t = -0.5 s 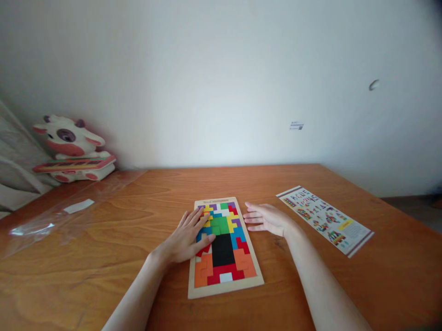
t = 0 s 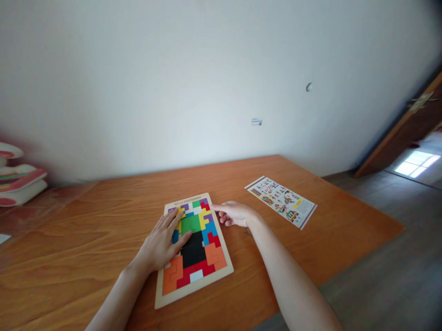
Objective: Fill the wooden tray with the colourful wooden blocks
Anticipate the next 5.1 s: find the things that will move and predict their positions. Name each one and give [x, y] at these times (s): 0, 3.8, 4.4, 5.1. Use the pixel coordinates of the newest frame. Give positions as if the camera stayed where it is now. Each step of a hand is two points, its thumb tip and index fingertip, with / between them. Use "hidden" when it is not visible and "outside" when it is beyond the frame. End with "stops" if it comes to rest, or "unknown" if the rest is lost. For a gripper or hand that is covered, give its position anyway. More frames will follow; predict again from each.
wooden puzzle tray: [192, 245] [153, 215] [180, 202] [208, 194]
bunch of colourful wooden blocks: [192, 246] hidden [163, 239] [163, 239]
right hand: [208, 206]/[215, 212] [168, 249]/[149, 229] [186, 226]/[182, 215] [221, 198]/[226, 189]

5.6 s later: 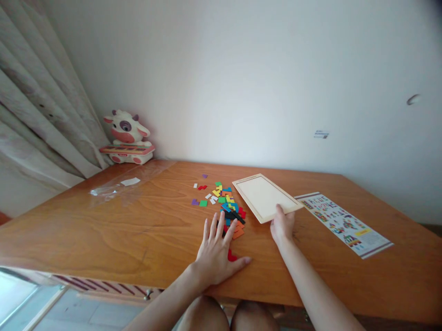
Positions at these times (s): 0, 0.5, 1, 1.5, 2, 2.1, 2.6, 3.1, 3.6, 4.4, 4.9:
wooden puzzle tray: [264, 196] [268, 205] [264, 211] [264, 211] [264, 211] [264, 211] [264, 211] [264, 211] [264, 211] [263, 212] [256, 216]
bunch of colourful wooden blocks: [225, 207] [221, 201] [218, 204] [215, 207] [218, 202] [218, 203] [216, 204] [212, 207] [211, 207] [213, 202] [210, 205]
left hand: [248, 262]/[236, 220] [235, 222]/[241, 217] [209, 191]/[209, 189] [209, 176]/[210, 176] [215, 186]/[218, 191] [213, 185]/[217, 191] [213, 208]/[215, 198] [217, 213]/[212, 198] [210, 204]/[212, 196] [218, 223]/[215, 205] [202, 192]/[199, 192]
right hand: [276, 204]/[283, 201] [281, 213]/[286, 209] [285, 232]/[290, 245] [236, 238]/[241, 245] [231, 226]/[229, 217] [223, 230]/[223, 214] [215, 201]/[217, 193] [211, 187]/[212, 186] [216, 198]/[219, 186] [257, 212]/[252, 204] [247, 205]/[245, 197]

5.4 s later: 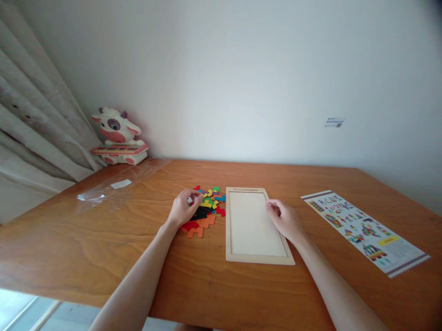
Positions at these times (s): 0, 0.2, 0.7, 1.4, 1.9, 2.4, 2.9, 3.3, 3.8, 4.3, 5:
bunch of colourful wooden blocks: [204, 210] [207, 208] [205, 206] [204, 207] [198, 209] [196, 207] stops
purple L-shaped block: hidden hidden hidden hidden hidden hidden hidden hidden [197, 199] [195, 198] [231, 214]
left hand: [203, 196]/[201, 196] [216, 209]/[218, 202] [211, 208]/[210, 198] [211, 205]/[214, 192] [198, 194]/[205, 189] [199, 201]/[208, 193] [203, 197]/[206, 192] [195, 197]/[201, 195] [197, 199]/[201, 199] [196, 197]/[200, 193] [224, 215]/[230, 217]
right hand: [268, 205]/[266, 204] [263, 209]/[259, 208] [253, 203]/[251, 201] [256, 206]/[253, 204] [256, 206]/[254, 205] [256, 205]/[254, 205] [256, 206]/[254, 205] [256, 206]/[254, 205] [256, 205]/[254, 206] [256, 206]/[254, 206] [233, 216]/[231, 214]

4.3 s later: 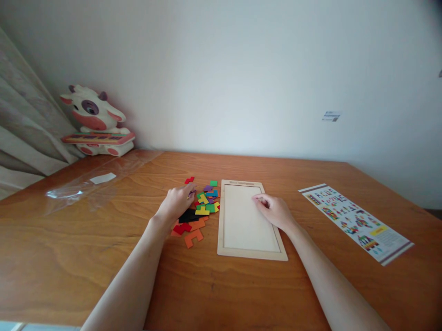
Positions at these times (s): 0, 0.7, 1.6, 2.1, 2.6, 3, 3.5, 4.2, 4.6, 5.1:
purple L-shaped block: [191, 193] [231, 210] [230, 229] [229, 242] stops
purple L-shaped block: hidden hidden hidden hidden hidden hidden [202, 195] [235, 212] [259, 235] [272, 248]
left hand: [192, 193]/[196, 188] [225, 212]/[231, 213] [225, 215]/[229, 214] [225, 216]/[228, 215] [225, 216]/[229, 214] [215, 200]/[218, 197] [201, 196]/[207, 194] [233, 214]/[235, 208] [229, 216]/[234, 215] [228, 217]/[233, 217]
right hand: [257, 200]/[253, 201] [235, 213]/[232, 210] [233, 230]/[228, 222] [230, 243]/[222, 234] [229, 243]/[224, 237] [231, 228]/[226, 225] [233, 221]/[228, 219] [238, 209]/[234, 205] [258, 228]/[258, 229] [268, 246]/[272, 246]

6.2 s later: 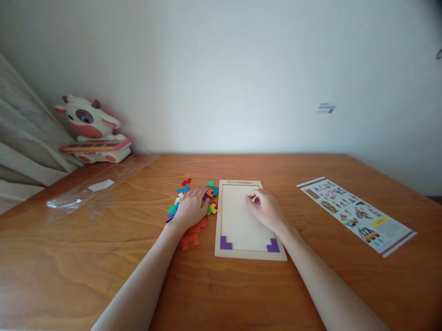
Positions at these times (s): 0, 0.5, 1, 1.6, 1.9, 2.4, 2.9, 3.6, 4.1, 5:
wooden puzzle tray: [245, 218] [245, 218] [245, 218] [245, 218] [245, 218] [245, 218] [245, 218] [245, 220] [249, 234] [249, 233]
purple L-shaped block: [205, 196] [203, 196] [205, 193] [242, 193] [262, 185] [252, 193] [255, 187] [255, 189] [256, 196] [256, 196]
purple L-shaped block: hidden hidden [196, 194] [221, 198] [225, 199] [228, 207] [229, 209] [225, 200] [223, 201] [225, 195]
left hand: [208, 199]/[209, 190] [205, 199]/[204, 190] [209, 195]/[206, 188] [229, 202]/[226, 201] [229, 206]/[229, 200] [229, 210]/[231, 205] [229, 214]/[232, 208] [225, 205]/[223, 201] [226, 204]/[225, 197] [229, 211]/[227, 203]
right hand: [247, 197]/[247, 201] [245, 200]/[246, 203] [242, 205]/[241, 206] [244, 195]/[243, 197] [261, 187]/[261, 186] [254, 196]/[251, 188] [253, 197]/[255, 185] [249, 202]/[246, 195] [250, 208]/[246, 201] [254, 199]/[253, 194]

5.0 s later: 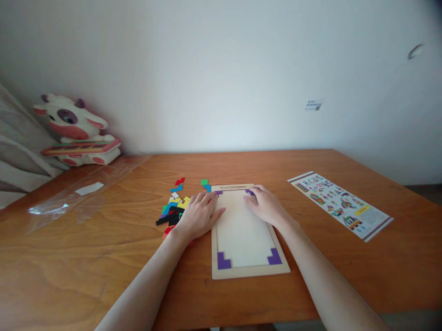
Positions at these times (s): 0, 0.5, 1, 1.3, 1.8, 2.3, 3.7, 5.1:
bunch of colourful wooden blocks: [177, 208] [177, 208] [175, 215] [181, 215] [190, 210] stops
yellow wooden block: hidden [186, 204] [186, 204] [187, 201] [184, 188] [201, 189] [244, 183] [251, 231]
yellow wooden block: hidden [204, 207] [204, 207] [204, 207] [204, 207] [204, 207] [206, 208] [233, 230]
left hand: [222, 208]/[221, 200] [173, 189]/[174, 185] [188, 220]/[188, 199] [188, 208]/[190, 203] [185, 190]/[184, 193] [198, 190]/[200, 191] [207, 214]/[213, 202] [235, 231]/[239, 225]
right hand: [247, 196]/[246, 191] [259, 185]/[257, 185] [259, 183]/[257, 184] [260, 182]/[259, 182] [261, 179]/[259, 180] [249, 184]/[246, 184] [246, 185]/[245, 180] [250, 231]/[248, 227]

